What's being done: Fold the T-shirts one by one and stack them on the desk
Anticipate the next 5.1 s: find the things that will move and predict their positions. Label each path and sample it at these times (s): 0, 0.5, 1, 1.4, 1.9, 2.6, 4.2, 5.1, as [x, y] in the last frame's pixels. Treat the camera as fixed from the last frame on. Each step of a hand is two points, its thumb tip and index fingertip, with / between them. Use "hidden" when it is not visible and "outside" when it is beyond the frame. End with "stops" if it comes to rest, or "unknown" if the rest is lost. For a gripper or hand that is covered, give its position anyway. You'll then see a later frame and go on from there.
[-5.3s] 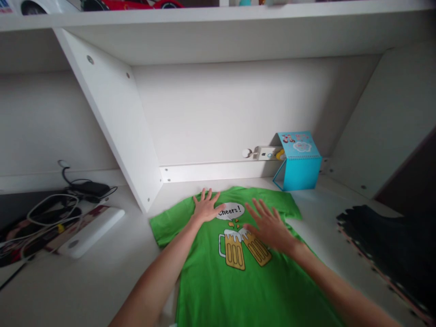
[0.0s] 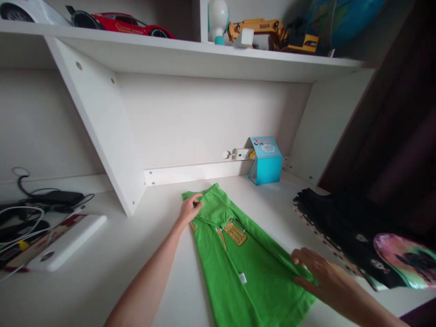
green T-shirt with beer mug print: [242, 254] [237, 254] [231, 243] [231, 238] [229, 235] [232, 248] [232, 248] [258, 277]
left hand: [203, 204]/[203, 196] [202, 197]/[203, 196] [200, 198]/[201, 193] [223, 207]/[217, 199] [219, 204]/[216, 199] [220, 206]/[213, 197] [242, 199]/[229, 189] outside
right hand: [299, 274]/[294, 267] [288, 294]/[278, 278] [252, 250]/[244, 230] [238, 202]/[234, 206] [219, 186]/[220, 186] [225, 206]/[222, 198] [282, 321]/[272, 290] unknown

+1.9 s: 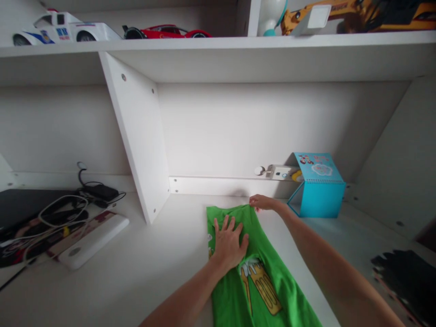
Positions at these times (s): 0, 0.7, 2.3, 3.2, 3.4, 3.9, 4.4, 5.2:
green T-shirt with beer mug print: [255, 277] [260, 304] [260, 304] outside [280, 304] [264, 281] [277, 244] outside
left hand: [247, 235]/[243, 225] [248, 237]/[240, 221] [280, 235]/[262, 215] unknown
right hand: [247, 207]/[248, 206] [255, 238]/[251, 225] outside unknown

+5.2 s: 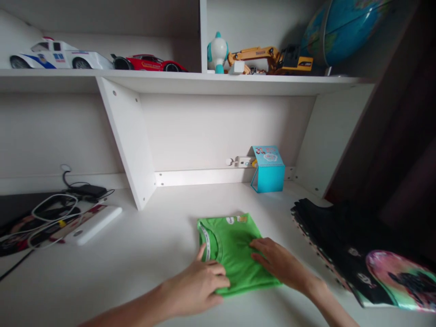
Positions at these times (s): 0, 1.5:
green T-shirt with beer mug print: [235, 253] [388, 246]
left hand: [224, 302]/[232, 293] [337, 233]/[324, 208]
right hand: [253, 255]/[247, 251] [433, 244]/[423, 236]

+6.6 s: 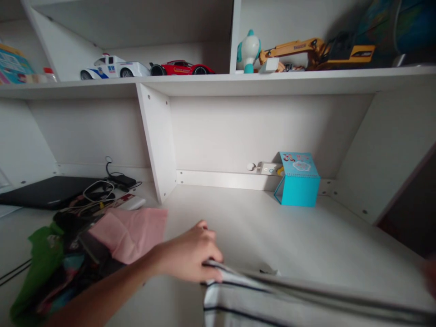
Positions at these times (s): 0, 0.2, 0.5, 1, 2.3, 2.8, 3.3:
white T-shirt with black stripes: [286, 304] [275, 256] [276, 165] [261, 260] [253, 243] [245, 243] [245, 243]
left hand: [223, 278]/[205, 271] [216, 187]/[209, 191] [210, 140]/[202, 140] [227, 279]/[228, 278] [225, 205]/[220, 197] stops

